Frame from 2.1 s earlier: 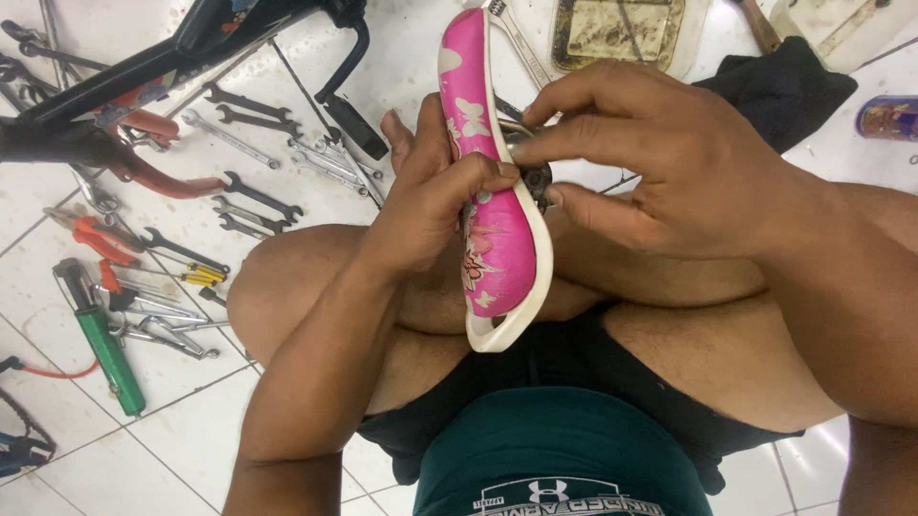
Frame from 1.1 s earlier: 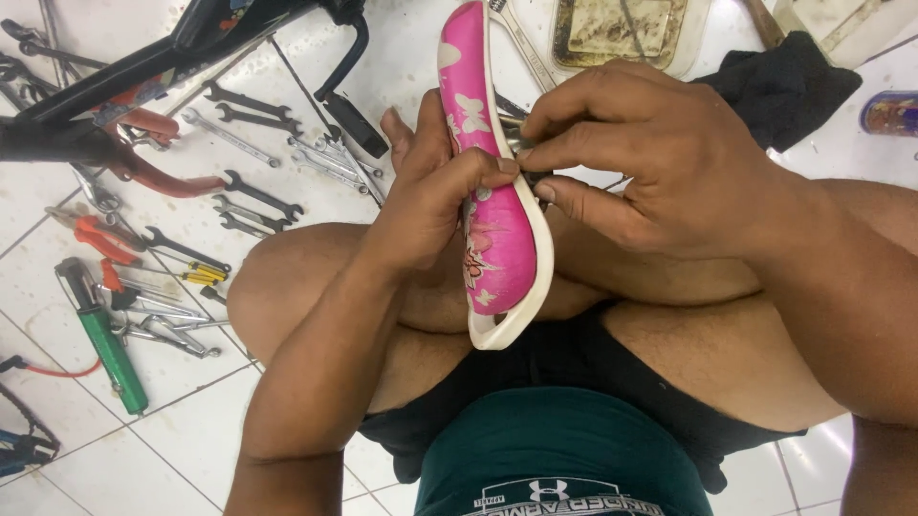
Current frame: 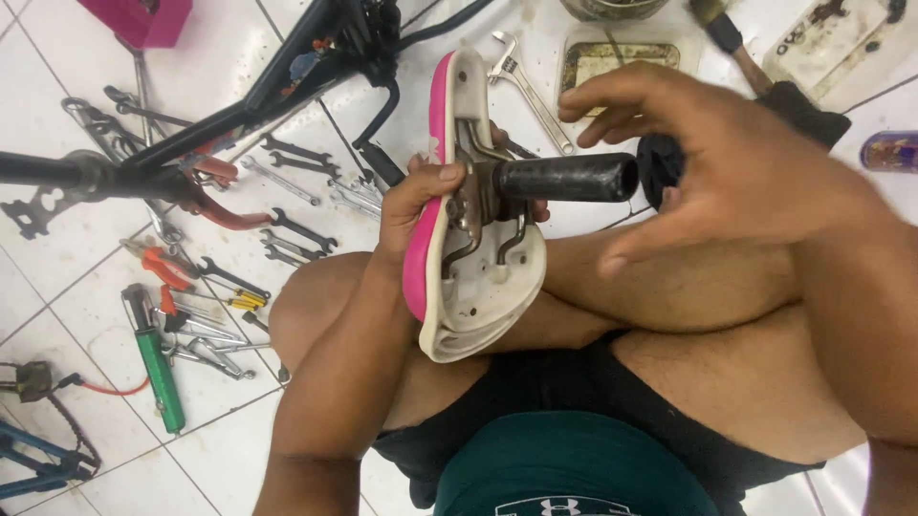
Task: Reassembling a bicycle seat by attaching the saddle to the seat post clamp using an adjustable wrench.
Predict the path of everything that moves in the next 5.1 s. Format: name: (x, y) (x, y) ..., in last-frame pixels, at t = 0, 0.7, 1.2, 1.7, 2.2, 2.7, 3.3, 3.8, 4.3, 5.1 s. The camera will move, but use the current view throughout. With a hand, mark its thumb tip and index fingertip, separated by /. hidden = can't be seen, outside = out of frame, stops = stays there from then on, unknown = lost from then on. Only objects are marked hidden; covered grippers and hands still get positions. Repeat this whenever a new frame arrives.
pink and white bicycle saddle with black seat post: (473, 205) (479, 215) (509, 197) (545, 151) (503, 138) (498, 141) (492, 137) (491, 123) (486, 125) (493, 109)
left hand: (456, 176)/(505, 138) (451, 183)/(456, 182) (440, 127)/(466, 115) (526, 206)/(507, 137) (475, 182)/(455, 120) (473, 182)/(455, 125) (471, 177)/(449, 122) (475, 168)/(442, 118) (468, 165)/(433, 117) (477, 162)/(432, 112)
right hand: (624, 280)/(578, 97) (480, 250)/(490, 183) (521, 231)/(524, 172) (547, 181)/(557, 71) (514, 189)/(543, 124) (512, 196)/(535, 124) (536, 126)/(540, 117) (539, 103)/(541, 90) (524, 110)/(527, 97) (542, 124)/(533, 53)

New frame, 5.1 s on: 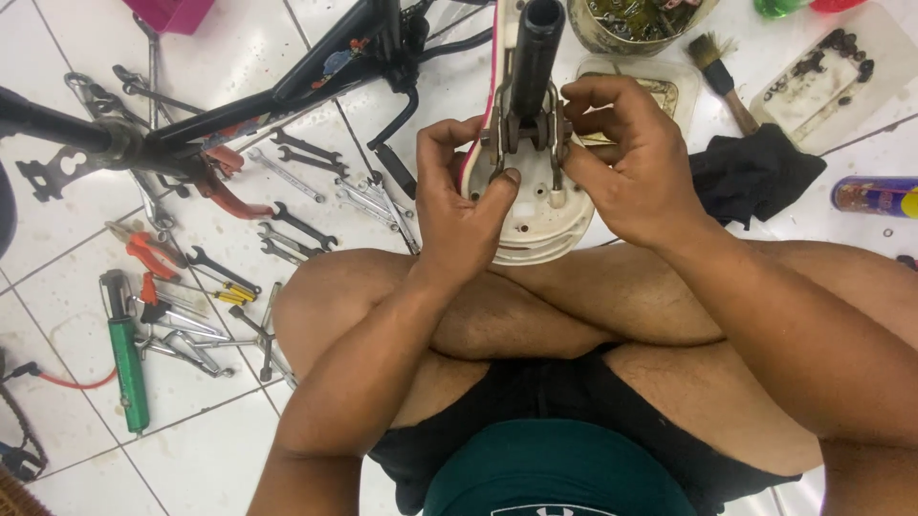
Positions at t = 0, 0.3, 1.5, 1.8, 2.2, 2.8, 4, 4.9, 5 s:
pink and white bicycle saddle with black seat post: (528, 136) (519, 127) (513, 123) (514, 128) (514, 124) (534, 121) (539, 128) (544, 154) (547, 158)
left hand: (507, 181)/(473, 131) (512, 166)/(470, 128) (500, 141)/(460, 128) (504, 145)/(463, 132) (503, 142)/(464, 129) (500, 143)/(498, 118) (498, 147)/(503, 125) (496, 173)/(497, 166) (500, 174)/(502, 159)
right hand: (568, 156)/(569, 94) (560, 144)/(563, 112) (563, 127)/(564, 90) (570, 116)/(561, 108) (566, 121)/(556, 110) (590, 109)/(576, 91) (581, 103)/(572, 88) (571, 124)/(561, 115) (575, 120)/(563, 113)

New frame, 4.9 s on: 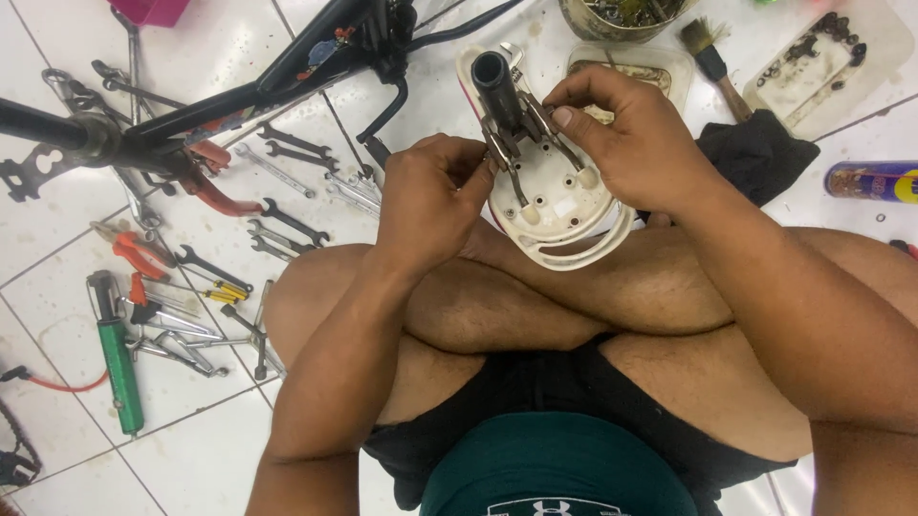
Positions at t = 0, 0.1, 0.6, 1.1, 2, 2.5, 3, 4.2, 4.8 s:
pink and white bicycle saddle with black seat post: (534, 151) (537, 154) (535, 158) (444, 138) (426, 130) (431, 139) (428, 137) stops
silver open-end wrench: hidden hidden hidden (572, 171) (608, 60) (566, 92) (529, 152) (509, 165) (501, 164)
left hand: (485, 170)/(486, 163) (489, 171)/(491, 156) (493, 117)/(505, 113) (399, 92)/(428, 77) (370, 67)/(424, 78) (374, 75)/(435, 81) (399, 83)/(433, 93) (450, 98)/(444, 86) (428, 92)/(430, 89)
right hand: (561, 119)/(550, 110) (564, 116)/(552, 109) (566, 117)/(552, 103) (567, 145)/(571, 140) (607, 106)/(599, 100) (557, 147)/(549, 133) (546, 158)/(534, 148) (516, 176)/(531, 188) (509, 180)/(516, 170)

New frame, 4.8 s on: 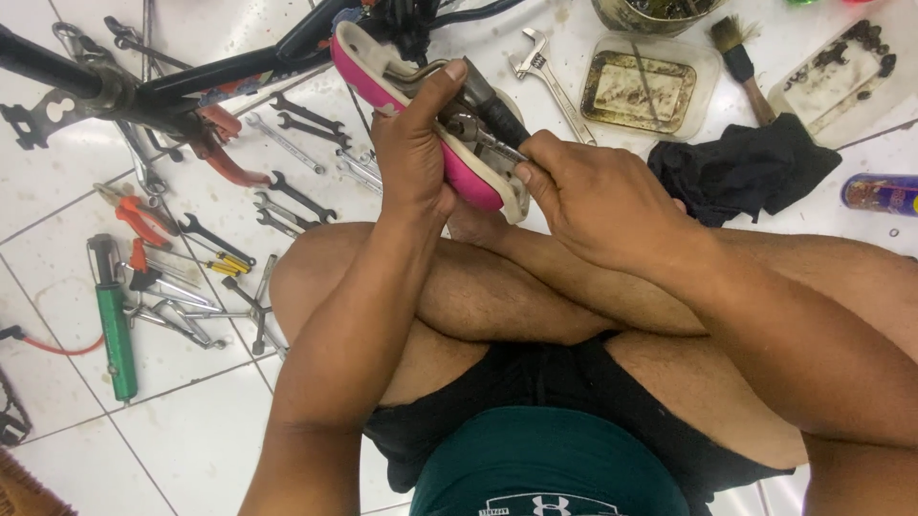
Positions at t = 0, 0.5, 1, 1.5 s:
pink and white bicycle saddle with black seat post: (436, 122) (448, 120) (465, 129) (434, 127)
silver open-end wrench: (516, 156) (556, 140) (561, 153) (506, 169)
left hand: (448, 75)/(449, 72) (487, 89)/(470, 83) (515, 108)/(497, 97) (454, 86)/(438, 75)
right hand: (525, 173)/(531, 163) (574, 143)/(572, 138) (578, 153)/(580, 147) (518, 183)/(524, 181)

